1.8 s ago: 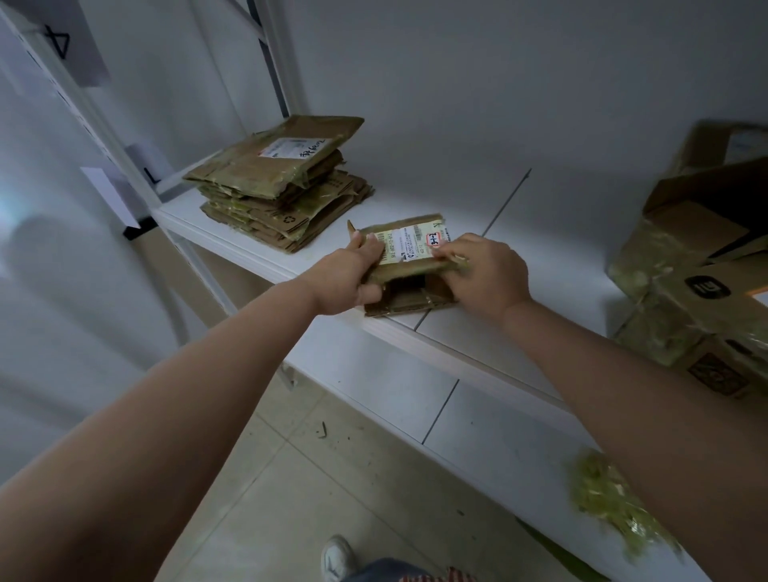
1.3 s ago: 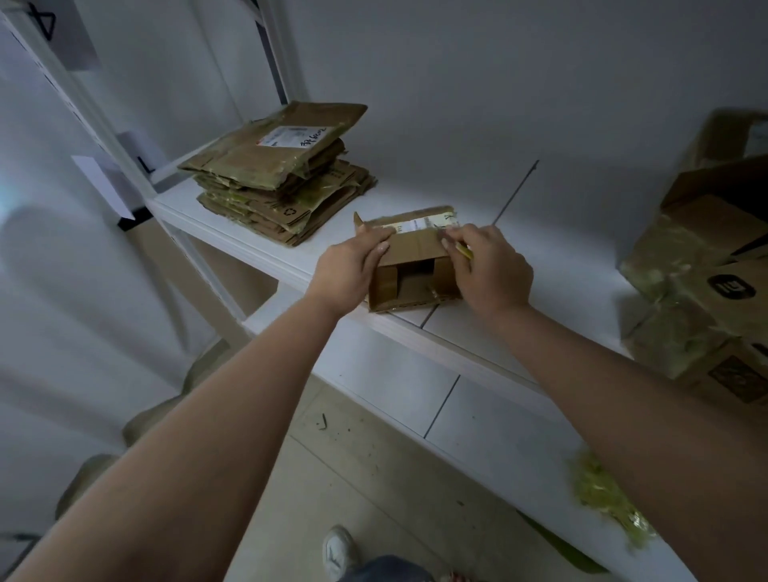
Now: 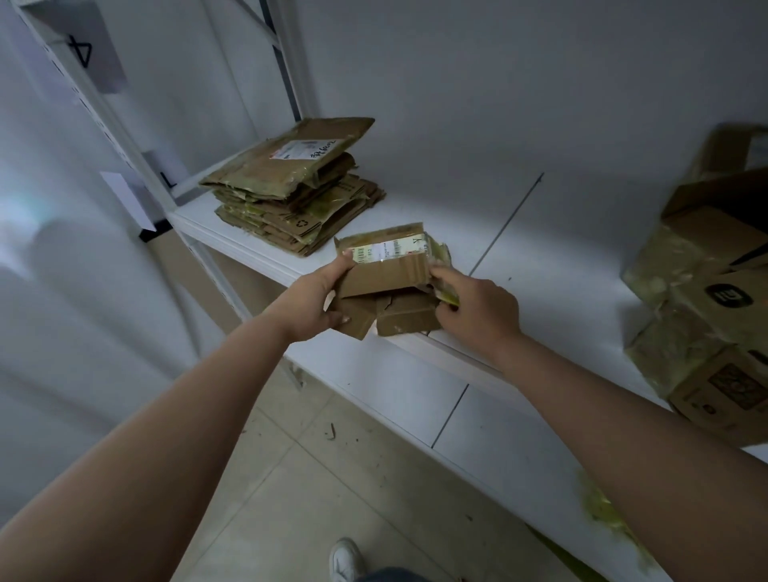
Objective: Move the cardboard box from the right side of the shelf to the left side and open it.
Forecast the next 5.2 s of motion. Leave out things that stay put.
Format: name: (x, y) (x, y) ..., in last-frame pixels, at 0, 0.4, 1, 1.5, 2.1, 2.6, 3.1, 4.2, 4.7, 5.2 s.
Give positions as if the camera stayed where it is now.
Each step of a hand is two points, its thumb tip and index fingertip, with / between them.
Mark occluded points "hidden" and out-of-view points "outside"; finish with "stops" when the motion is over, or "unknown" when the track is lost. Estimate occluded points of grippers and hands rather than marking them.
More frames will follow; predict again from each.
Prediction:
small cardboard box with white and red label: (389, 278) (379, 290) (392, 279) (407, 290) (396, 294) (437, 285) (448, 285) (447, 292) (447, 290) (447, 283)
yellow utility knife: (444, 294) (418, 310) (441, 282) (472, 236) (441, 247) (479, 247) (477, 267) (467, 294) (492, 298) (488, 299)
left hand: (343, 317)/(351, 253) (332, 326)/(343, 308) (355, 288)/(354, 242) (363, 296)/(396, 257) (346, 304)/(385, 265) (429, 327)/(419, 274) (436, 267)/(428, 236) (461, 299)/(445, 262) (457, 301)/(438, 260) (456, 301)/(397, 267)
right hand: (445, 300)/(432, 258) (408, 315)/(401, 275) (408, 276)/(420, 285) (458, 231)/(461, 275) (429, 240)/(418, 282) (479, 242)/(475, 237) (469, 265)/(472, 234) (457, 291)/(458, 253) (489, 297)/(515, 265) (496, 311)/(502, 279)

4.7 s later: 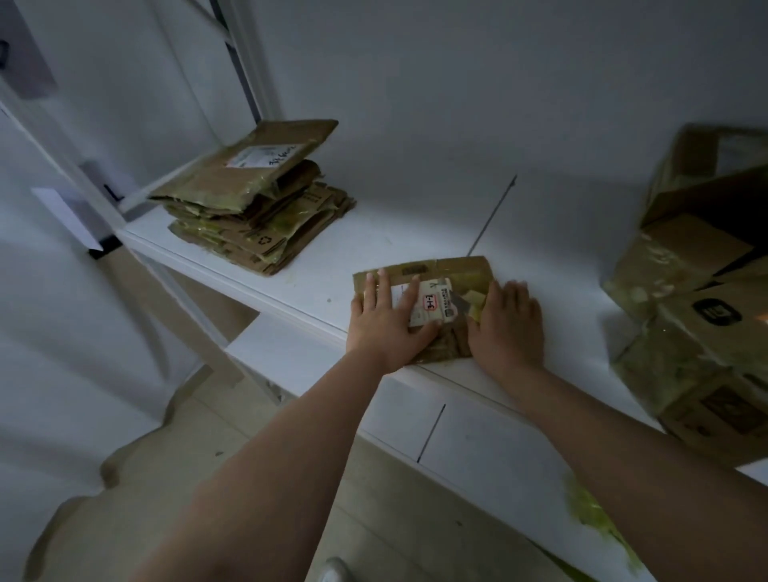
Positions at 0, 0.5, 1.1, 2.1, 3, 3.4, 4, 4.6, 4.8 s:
small cardboard box with white and red label: (426, 306) (424, 299) (427, 271) (236, 145) (264, 189) (267, 196) (266, 186) (239, 169) (239, 169)
yellow utility knife: (473, 312) (469, 314) (470, 287) (259, 143) (281, 197) (286, 203) (301, 174) (364, 208) (414, 234)
left hand: (437, 319)/(415, 274) (436, 319)/(371, 284) (392, 283)/(361, 251) (184, 145)/(175, 122) (242, 183)/(248, 162) (246, 190)/(246, 163) (253, 197)/(246, 155) (286, 185)/(301, 158) (337, 207)/(354, 182)
right hand: (470, 312)/(495, 276) (478, 327)/(483, 292) (477, 299)/(488, 270) (249, 144)/(255, 136) (269, 194)/(278, 168) (275, 200)/(281, 174) (283, 165)/(291, 181) (361, 206)/(367, 210) (412, 232)/(415, 243)

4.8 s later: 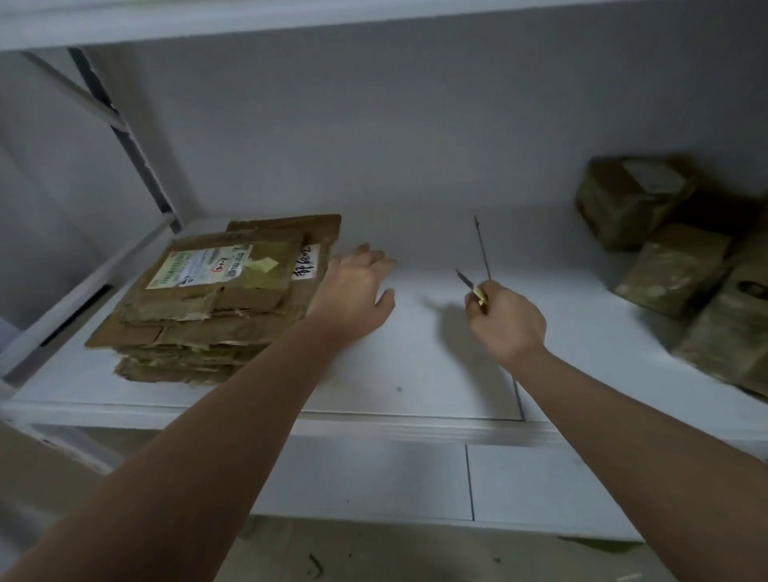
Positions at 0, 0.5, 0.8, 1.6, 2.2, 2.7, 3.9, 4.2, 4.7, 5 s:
taped cardboard box with black logo: (734, 330) (734, 330) (734, 330) (663, 341) (502, 342) (526, 321) (526, 283) (532, 313) (536, 308) (540, 308)
yellow utility knife: (476, 293) (691, 267) outside (740, 263) (565, 271) (632, 259) (609, 258) (594, 292) (599, 301) (594, 304)
open cardboard box with raised flaps: (678, 264) (678, 264) (698, 236) (693, 230) (688, 243) stops
left hand: (389, 287)/(393, 256) (635, 293)/(628, 256) (726, 272)/(689, 240) (672, 368)/(596, 278) (482, 388)/(410, 330) (470, 345)/(464, 315) (509, 314)/(453, 287) (534, 354)/(481, 313) (526, 329)/(501, 299) (529, 328)/(505, 298)
right hand: (476, 291)/(477, 301) (678, 257)/(668, 275) outside (746, 262)/(733, 271) (569, 274)/(560, 270) (631, 244)/(604, 272) (585, 267)/(593, 257) (587, 302)/(581, 295) (613, 308)/(605, 302) (604, 306)/(592, 307)

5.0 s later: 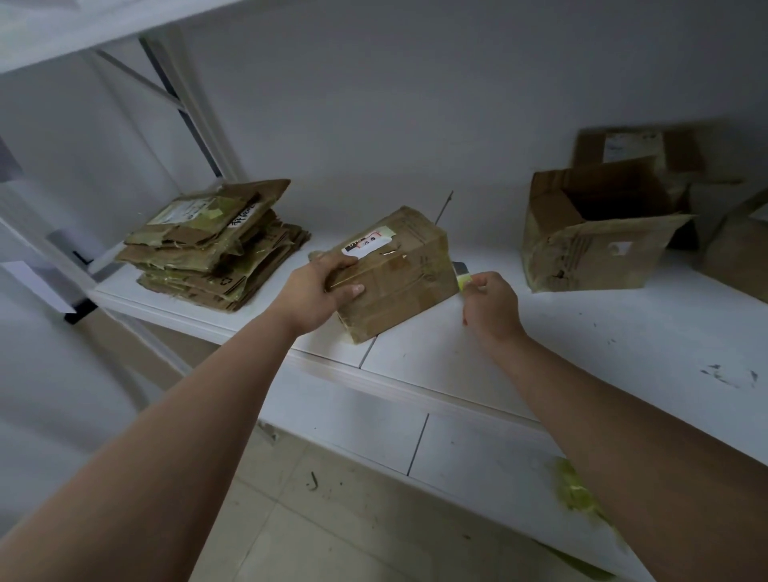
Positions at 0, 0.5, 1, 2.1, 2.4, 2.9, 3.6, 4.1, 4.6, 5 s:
taped cardboard box with black logo: (394, 274) (390, 272) (398, 270) (401, 273) (387, 275) (373, 274) (370, 274) (374, 275) (379, 291) (383, 291)
yellow utility knife: (463, 280) (460, 274) (456, 262) (399, 338) (415, 335) (411, 335) (403, 330) (410, 337) (446, 329) (454, 324)
left hand: (361, 287)/(357, 260) (369, 287)/(362, 261) (379, 279)/(375, 253) (384, 281)/(377, 259) (391, 289)/(378, 259) (392, 282)/(374, 259) (387, 280)/(372, 258) (396, 285)/(373, 263) (340, 308)/(351, 255) (355, 300)/(359, 258)
right hand: (470, 283)/(465, 284) (464, 282)/(465, 282) (458, 273)/(448, 273) (404, 346)/(395, 357) (414, 341)/(416, 348) (410, 340)/(419, 334) (405, 342)/(412, 325) (427, 361)/(415, 327) (444, 336)/(451, 331) (454, 332)/(460, 325)

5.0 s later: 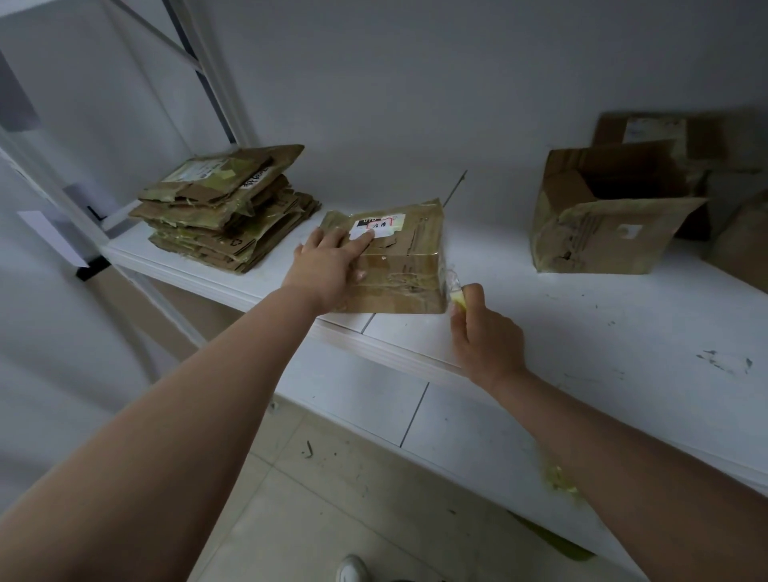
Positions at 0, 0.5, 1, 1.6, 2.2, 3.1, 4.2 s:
yellow utility knife: (457, 295) (458, 290) (460, 306) (470, 305) (400, 307) (401, 326) (418, 324)
left hand: (362, 266)/(369, 226) (358, 263)/(367, 227) (359, 264)/(369, 227) (367, 280)/(357, 238) (362, 267)/(361, 246) (349, 274)/(352, 239) (364, 292)/(360, 240)
right hand: (457, 303)/(463, 297) (457, 299)/(462, 290) (464, 312)/(466, 305) (476, 315)/(478, 314) (401, 303)/(388, 275) (392, 320)/(387, 297) (407, 320)/(405, 316)

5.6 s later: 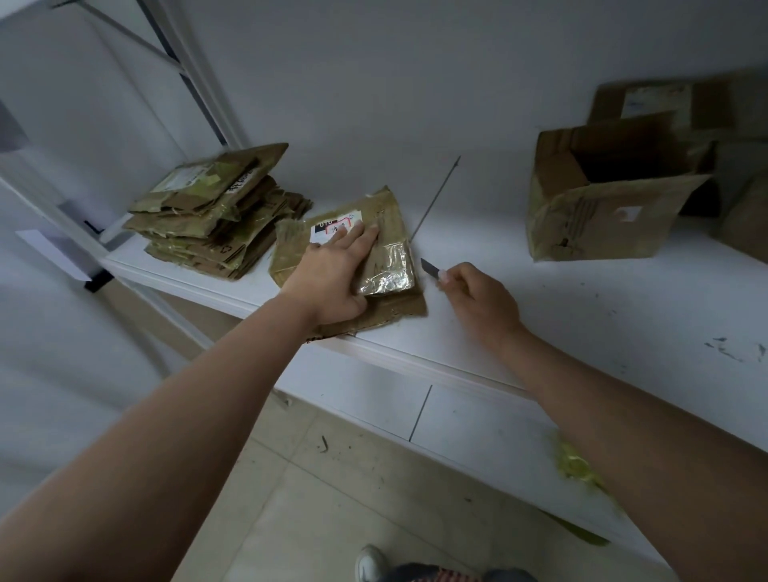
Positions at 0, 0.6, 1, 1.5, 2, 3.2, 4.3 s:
taped cardboard box with black logo: (354, 264) (341, 257) (363, 238) (352, 234) (355, 237) (356, 238) (391, 269)
yellow utility knife: (440, 275) (444, 274) (415, 261) (390, 271) (374, 277) (353, 290) (476, 195)
left hand: (359, 297)/(372, 222) (325, 289)/(307, 220) (383, 244)/(336, 235) (373, 224)/(329, 233) (376, 227)/(329, 234) (376, 227)/(328, 239) (420, 238)/(385, 251)
right hand: (442, 271)/(446, 285) (437, 277)/(447, 273) (415, 264)/(417, 273) (394, 279)/(404, 294) (378, 283)/(376, 304) (352, 293)/(356, 314) (441, 230)/(465, 202)

